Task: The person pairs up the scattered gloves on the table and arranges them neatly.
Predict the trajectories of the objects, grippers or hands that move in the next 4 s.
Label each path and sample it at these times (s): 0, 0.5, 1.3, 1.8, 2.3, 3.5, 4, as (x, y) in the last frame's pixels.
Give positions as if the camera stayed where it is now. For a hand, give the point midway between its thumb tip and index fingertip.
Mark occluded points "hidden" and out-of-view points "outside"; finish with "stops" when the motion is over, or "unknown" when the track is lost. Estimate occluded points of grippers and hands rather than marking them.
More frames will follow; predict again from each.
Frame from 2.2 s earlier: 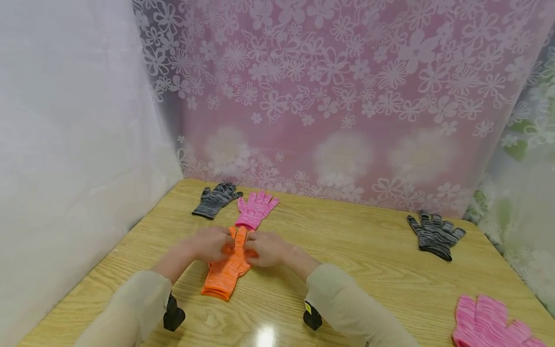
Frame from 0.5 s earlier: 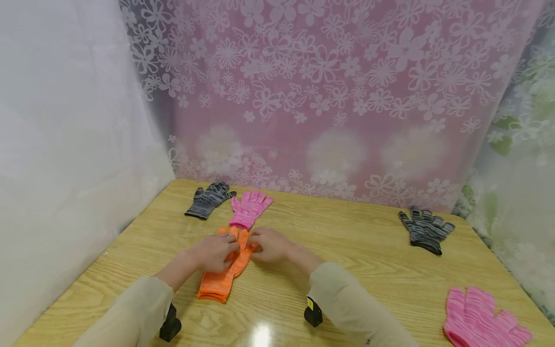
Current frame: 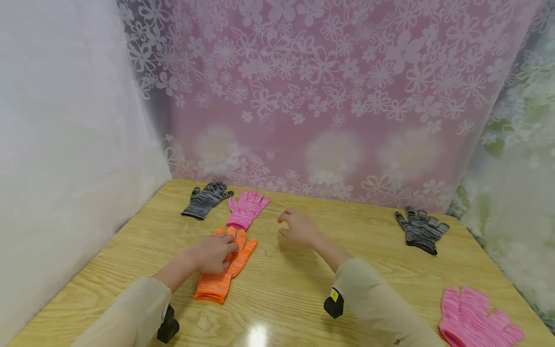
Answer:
pink knit glove: (473, 321) (473, 321) (473, 321) (461, 307) (455, 299) (338, 249) (310, 263)
left hand: (238, 258) (238, 258) (239, 258) (240, 258) (239, 258) (240, 257) (237, 242)
right hand: (284, 227) (343, 217) unknown

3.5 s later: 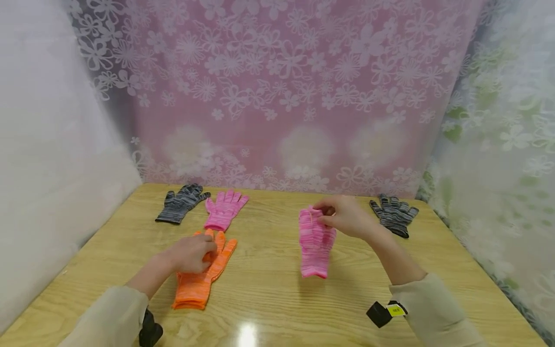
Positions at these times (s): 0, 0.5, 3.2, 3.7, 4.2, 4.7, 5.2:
pink knit glove: (316, 243) (285, 258) (303, 258) (297, 255) (285, 263) (275, 272) (274, 267)
pink knit glove: (224, 210) (224, 210) (226, 209) (219, 191) (219, 193) (218, 199) (221, 201)
left hand: (218, 260) (214, 245) (226, 202) (223, 182) (223, 185) (224, 190) (226, 192)
right hand: (321, 214) (293, 230) (299, 235) (294, 233) (280, 238) (269, 247) (278, 275)

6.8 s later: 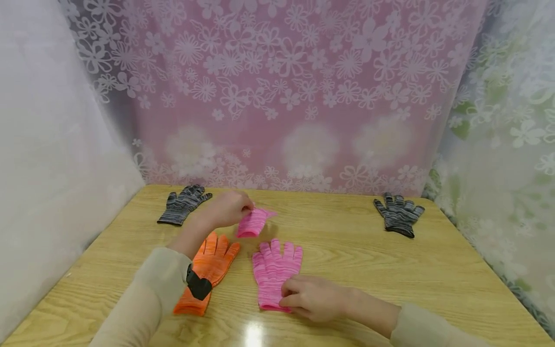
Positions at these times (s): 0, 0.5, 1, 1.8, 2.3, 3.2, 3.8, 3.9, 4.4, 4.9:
pink knit glove: (253, 223) (272, 239) (280, 262) (283, 273) (282, 272) (283, 272) (281, 272) stops
left hand: (258, 213) (273, 227) (275, 251) (278, 275) (280, 278) (282, 280) (271, 280) (270, 278) (259, 265) (262, 253)

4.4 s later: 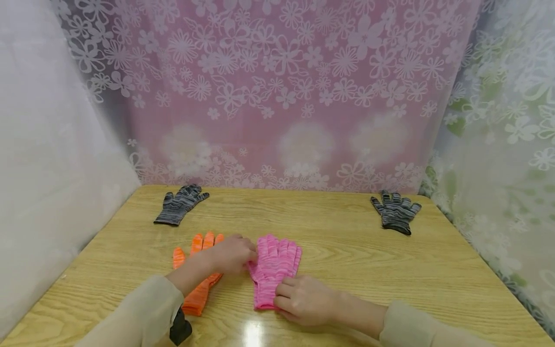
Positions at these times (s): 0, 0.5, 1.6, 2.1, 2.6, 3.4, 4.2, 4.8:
left hand: (256, 264) (259, 252) (254, 260) (264, 265) (277, 288) (278, 293) stops
right hand: (282, 307) (284, 307) (283, 307) (287, 302) (292, 289) (294, 243) (301, 243) (293, 268)

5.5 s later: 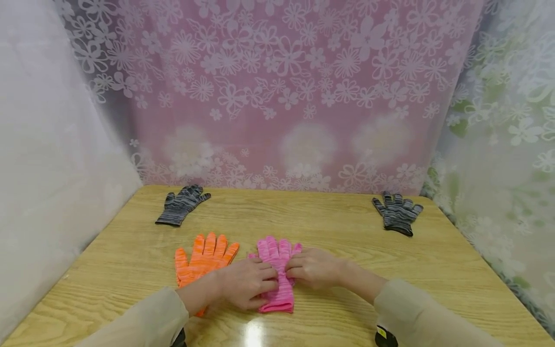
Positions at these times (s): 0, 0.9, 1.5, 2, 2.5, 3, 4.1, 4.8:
right hand: (296, 276) (300, 281) (290, 243) (290, 239) (292, 238) (291, 260) (276, 241) (280, 234)

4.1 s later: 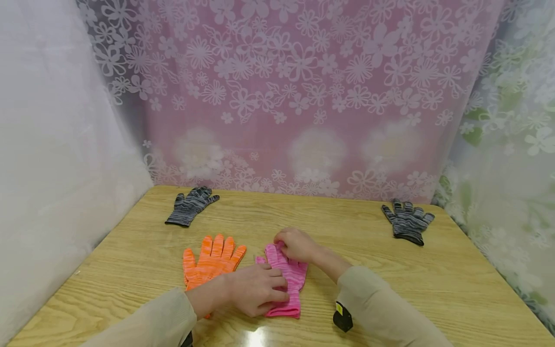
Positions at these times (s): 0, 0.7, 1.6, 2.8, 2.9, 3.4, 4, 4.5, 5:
left hand: (287, 302) (288, 302) (288, 302) (287, 302) (287, 301) (288, 301) (276, 245) (278, 257) (278, 243)
right hand: (283, 244) (288, 237) (289, 241) (288, 255) (290, 256) (296, 277) (294, 288) stops

